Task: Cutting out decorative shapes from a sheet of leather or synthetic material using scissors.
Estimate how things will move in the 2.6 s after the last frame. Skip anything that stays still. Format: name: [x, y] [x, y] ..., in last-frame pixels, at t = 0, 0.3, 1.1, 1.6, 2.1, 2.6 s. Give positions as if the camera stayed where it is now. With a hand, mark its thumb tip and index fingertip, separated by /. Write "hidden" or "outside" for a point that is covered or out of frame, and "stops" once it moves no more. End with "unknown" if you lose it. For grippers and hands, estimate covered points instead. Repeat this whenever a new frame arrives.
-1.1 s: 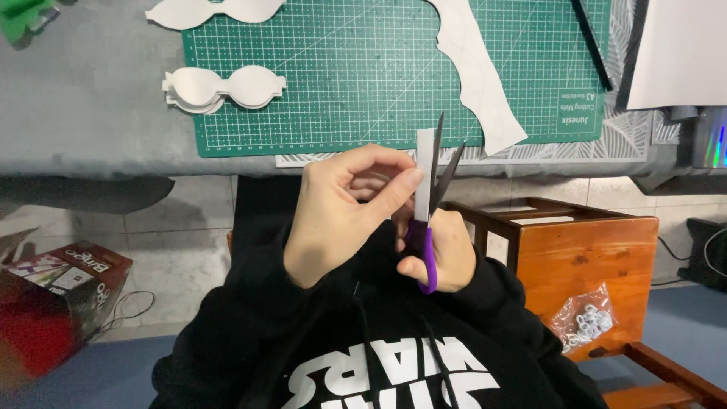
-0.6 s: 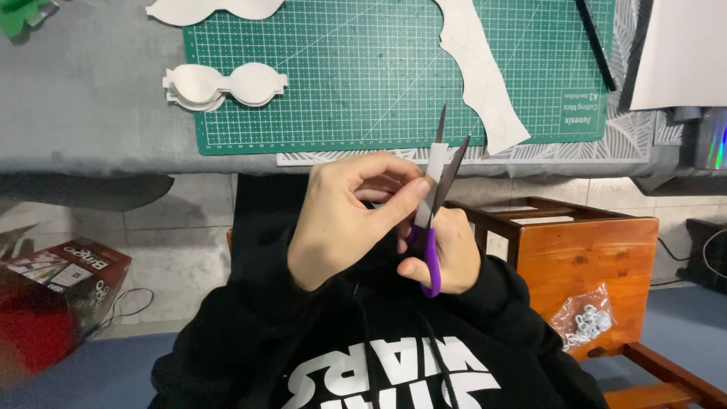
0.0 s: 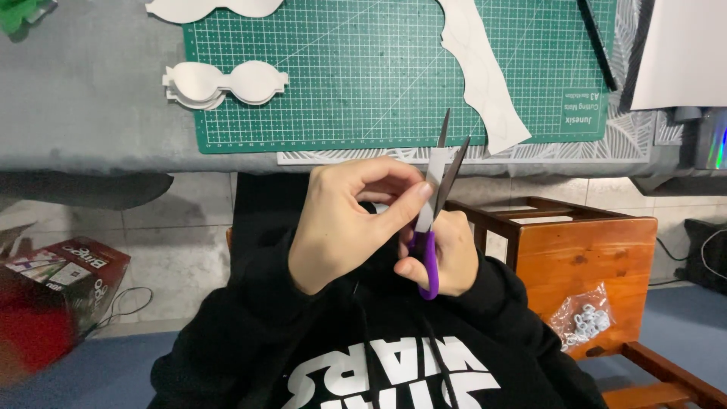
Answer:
left hand: [426, 189]/[424, 186] [427, 190]/[425, 187] [425, 191]/[423, 185] [421, 171]/[422, 164] stops

